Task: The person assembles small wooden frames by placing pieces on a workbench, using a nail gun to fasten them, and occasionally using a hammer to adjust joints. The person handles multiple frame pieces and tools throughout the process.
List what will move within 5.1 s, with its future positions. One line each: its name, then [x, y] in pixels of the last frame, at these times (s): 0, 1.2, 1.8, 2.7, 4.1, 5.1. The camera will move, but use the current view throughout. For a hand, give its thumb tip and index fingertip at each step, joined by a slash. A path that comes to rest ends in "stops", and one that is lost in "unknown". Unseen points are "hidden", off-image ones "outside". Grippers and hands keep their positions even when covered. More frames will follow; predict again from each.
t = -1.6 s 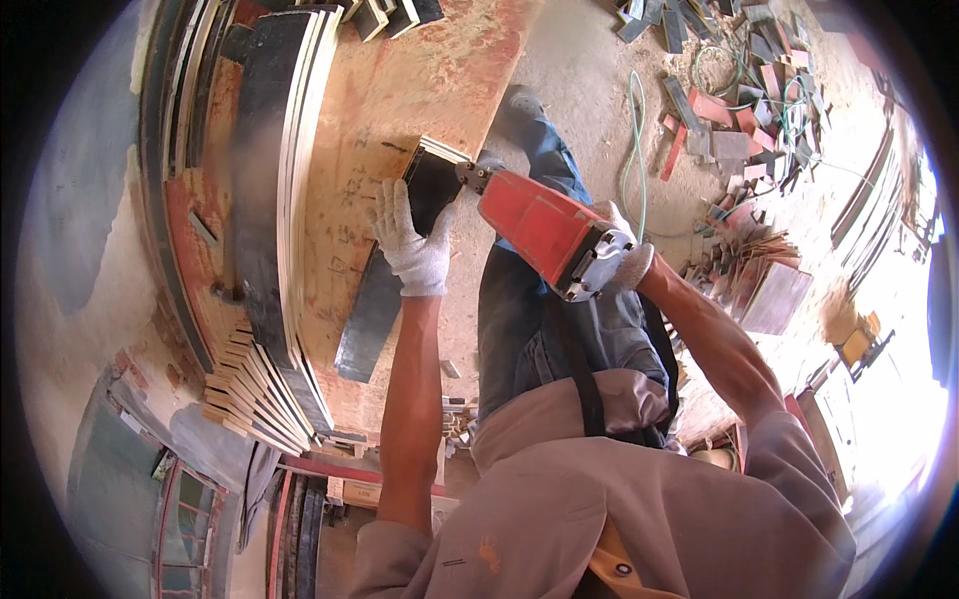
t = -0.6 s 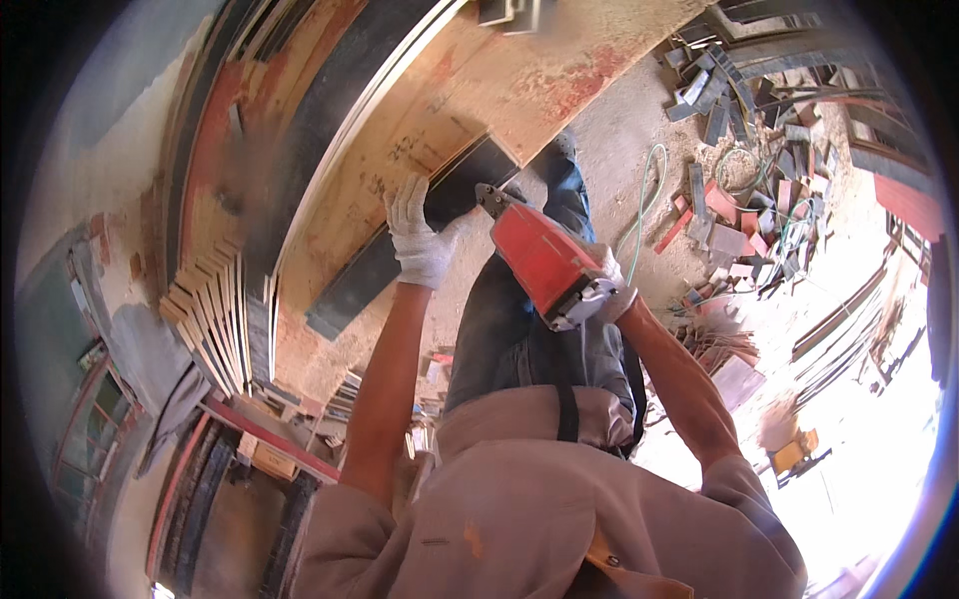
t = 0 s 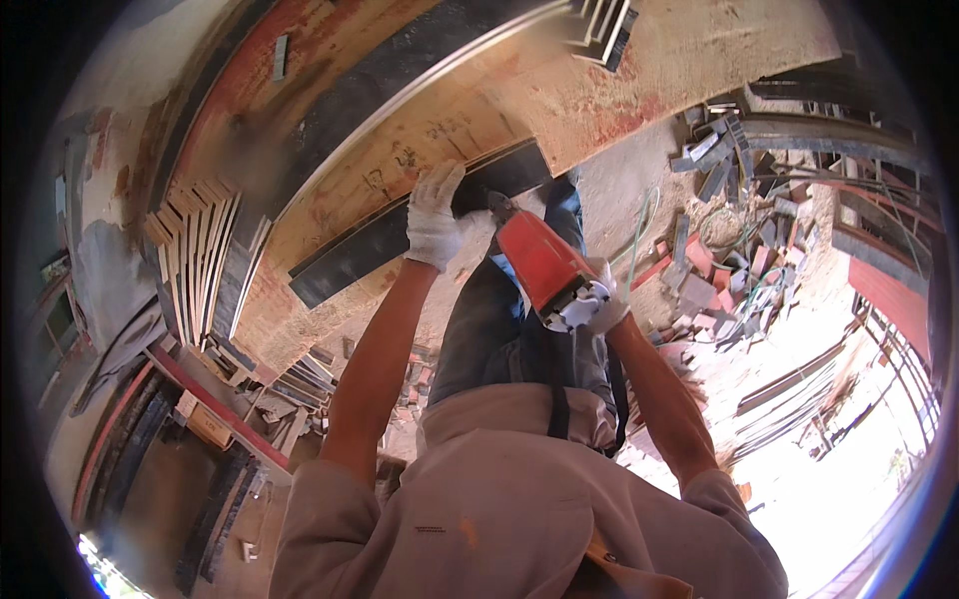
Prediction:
red nail gun: [539, 262] [635, 270] [644, 316] [643, 294] [584, 262] [567, 247]
black plywood plank with attached block: [402, 228] [231, 289] [232, 272] stops
long black plywood plank: [367, 87] [367, 87] [412, 72] [407, 212] stops
left hand: [486, 215]/[462, 166] [249, 269]/[234, 250] outside [491, 189]/[477, 143] [492, 194]/[475, 144] [493, 188]/[483, 148]
right hand: [565, 280]/[553, 253] [641, 314]/[641, 290] [621, 362]/[628, 350] [625, 327]/[631, 322] [586, 292]/[589, 257] [575, 265]/[573, 243]

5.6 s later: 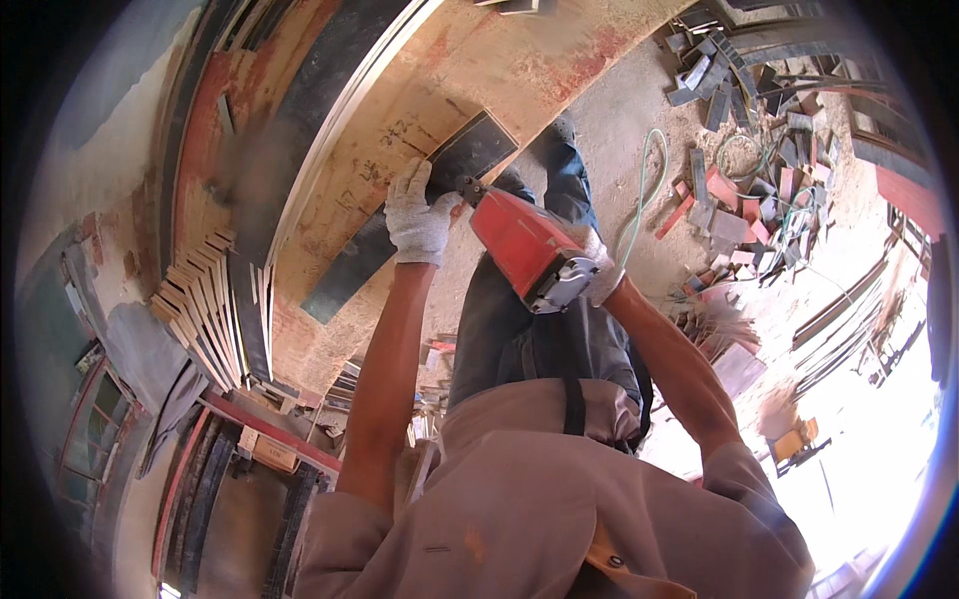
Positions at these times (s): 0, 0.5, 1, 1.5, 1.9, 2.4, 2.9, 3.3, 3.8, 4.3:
red nail gun: [526, 249] [518, 239] [600, 241] [614, 228] [542, 240] [521, 239] [676, 172] [695, 79] outside outside
long black plywood plank: [390, 228] [390, 228] [390, 228] [390, 228] [390, 228] [390, 228] [381, 215] [416, 203] [384, 215] [376, 234]
small black plywood block: [472, 153] [472, 153] [472, 153] [472, 153] [472, 153] [472, 153] [434, 120] [452, 103] [480, 77] [475, 71]
left hand: [452, 197]/[426, 162] [455, 196]/[433, 162] [462, 201]/[453, 164] [459, 200]/[447, 165] [460, 205]/[415, 155] [459, 202]/[418, 153] [439, 208]/[412, 137] [362, 149]/[467, 128] [459, 182]/[400, 86] [455, 180]/[394, 81]
right hand: [544, 254]/[537, 235] [543, 245]/[532, 228] [604, 280]/[607, 251] [618, 265]/[593, 253] [563, 258]/[555, 236] [543, 243]/[530, 226] [666, 221]/[672, 200] [686, 128]/[705, 99] outside outside

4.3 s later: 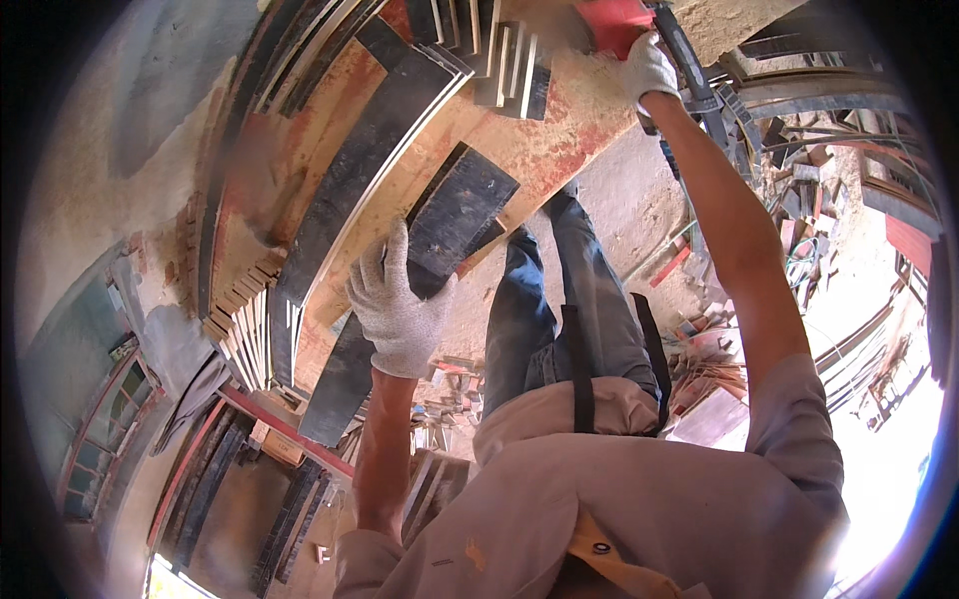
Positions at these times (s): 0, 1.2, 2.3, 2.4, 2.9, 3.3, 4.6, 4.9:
long black plywood plank: [390, 307] [390, 390] [397, 425] [403, 413] [399, 395] [371, 406] [378, 375] [389, 375]
small black plywood block: [457, 210] [391, 266] [550, 323] [558, 310] [556, 291] [523, 274] [506, 216] [493, 247]
left hand: [445, 278]/[400, 218] [437, 417]/[370, 268] [471, 496]/[418, 472] [471, 491]/[427, 479] [465, 461]/[446, 468] [461, 409]/[439, 422] [480, 341]/[372, 269] [464, 341]/[399, 289]
right hand: [596, 54]/[651, 34] [420, 354]/[441, 179] [583, 316]/[552, 227] [564, 283]/[551, 204] [556, 252]/[542, 190] [519, 271]/[481, 209] [663, 162]/[540, 139] [500, 253]/[490, 206]

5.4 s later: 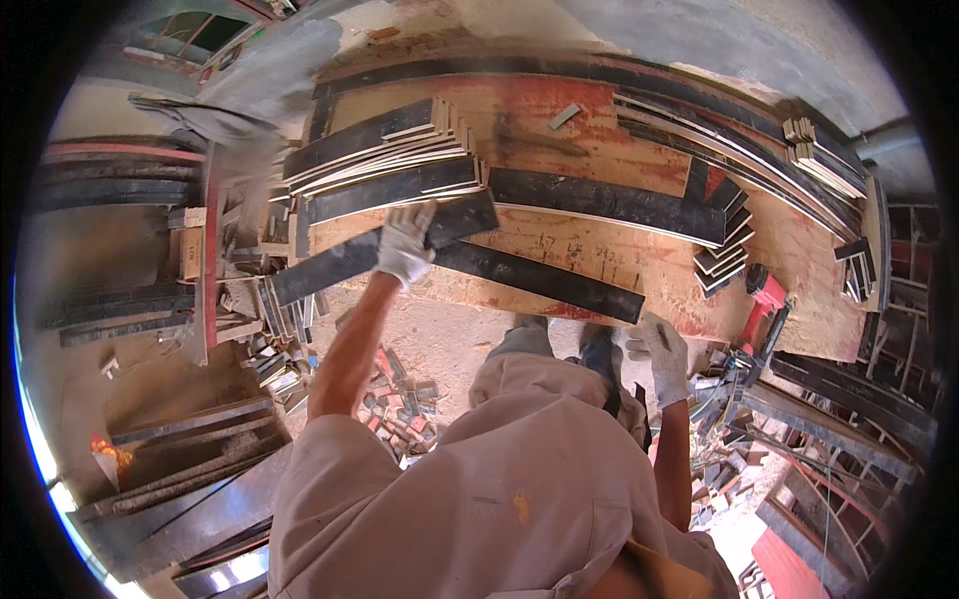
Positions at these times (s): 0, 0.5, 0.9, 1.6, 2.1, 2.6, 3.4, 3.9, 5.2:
claw hammer with wooden handle: [532, 142] [532, 142] [532, 142] [532, 142] [561, 169] [600, 209] [508, 371] [497, 418] [493, 340]
long black plywood plank: [382, 246] [461, 232] [508, 257] [505, 295] [466, 316] [436, 293] [436, 278] stops
small black plywood block: [462, 217] [554, 218] [602, 247] [601, 278] [544, 297] [516, 304] [501, 306] [506, 312] [509, 321]
left hand: [435, 245]/[431, 197] [501, 247]/[515, 191] [547, 282]/[567, 213] [500, 315]/[510, 260] [453, 329]/[466, 285] [424, 299]/[454, 274] [429, 279]/[439, 270] [433, 281]/[443, 271] [440, 284]/[449, 273]
right hand: [647, 327]/[645, 315] [623, 296]/[624, 282] [639, 274]/[647, 250] [635, 267]/[640, 253] [578, 147]/[581, 145] [591, 244]/[610, 241] [465, 379]/[487, 368] [476, 380]/[473, 377] [482, 366]/[486, 373]

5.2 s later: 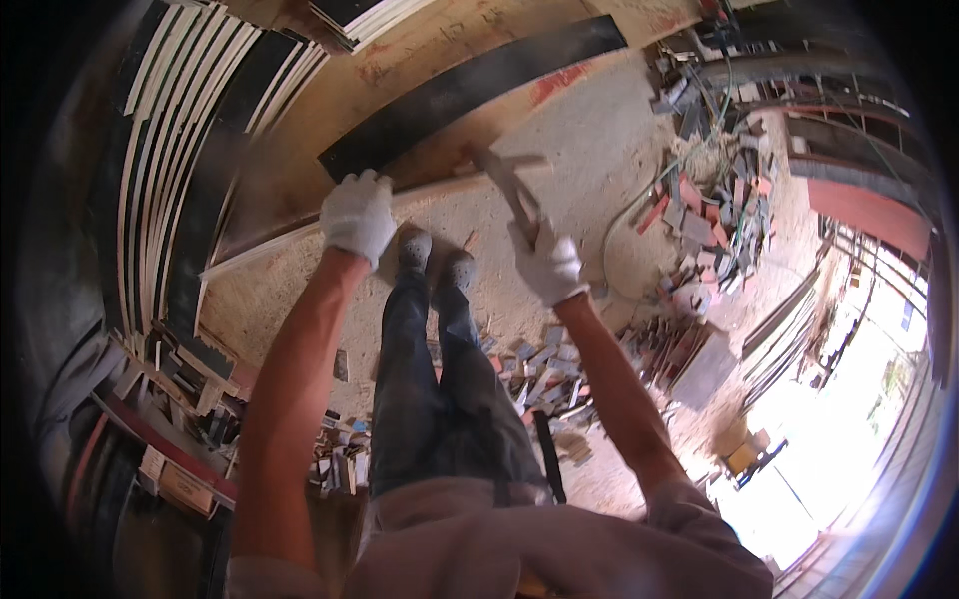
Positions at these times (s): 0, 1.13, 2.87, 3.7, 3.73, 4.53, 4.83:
claw hammer with wooden handle: [512, 190] [564, 172] [411, 236] [401, 197] [395, 195] [395, 170] [386, 169]
long black plywood plank: [375, 207] [381, 198] [360, 244] [363, 229] [363, 227] [353, 222] [352, 219]
small black plywood block: [494, 163] [505, 172] [456, 167] [445, 148] [445, 150] [423, 157] [424, 151]
left hand: [379, 214]/[375, 193] [392, 199]/[391, 188] [306, 222]/[268, 229] [302, 214]/[269, 229] [302, 215]/[270, 230] [357, 174]/[347, 170] [356, 173]/[347, 176]
right hand: [534, 232]/[546, 235] [561, 208]/[571, 221] [485, 206]/[471, 192] [473, 168]/[475, 128] [470, 171]/[477, 129] [437, 70]/[428, 109] [436, 100]/[429, 123]

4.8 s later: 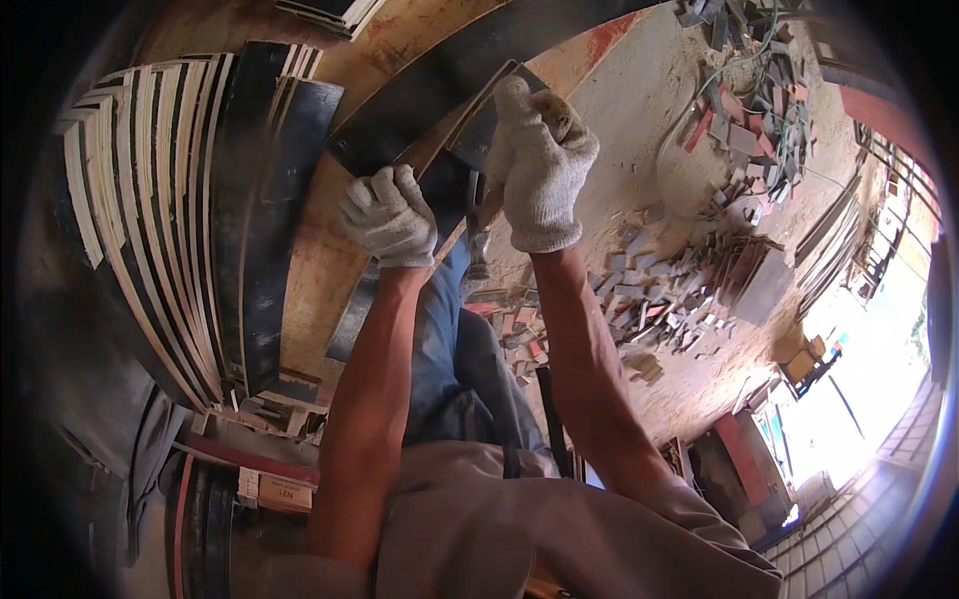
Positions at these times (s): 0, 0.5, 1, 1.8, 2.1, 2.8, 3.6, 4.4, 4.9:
claw hammer with wooden handle: [487, 210] [522, 227] [495, 207] [529, 200] [545, 228] [588, 202] [632, 176] [630, 219] [543, 203]
long black plywood plank: [417, 222] [426, 209] [420, 215] [434, 207] [434, 207] [438, 201] [419, 227] stops
small black plywood block: [482, 127] [505, 117] [477, 132] [512, 120] [505, 118] [635, 37] [481, 138] stops
left hand: [408, 169]/[397, 173] [406, 159]/[393, 166] [425, 162]/[411, 175] [427, 162]/[408, 175] [423, 159]/[411, 169] [422, 162]/[409, 167] [478, 189]/[421, 155] [477, 185]/[430, 164] [478, 188]/[428, 165]
right hand: [513, 87]/[508, 117] [536, 129]/[540, 137] [486, 65]/[487, 94] [591, 130]/[586, 174] [608, 167]/[598, 206] [662, 35]/[669, 30] [744, 99]/[695, 81] [700, 292]/[678, 262] [569, 299]/[558, 264]

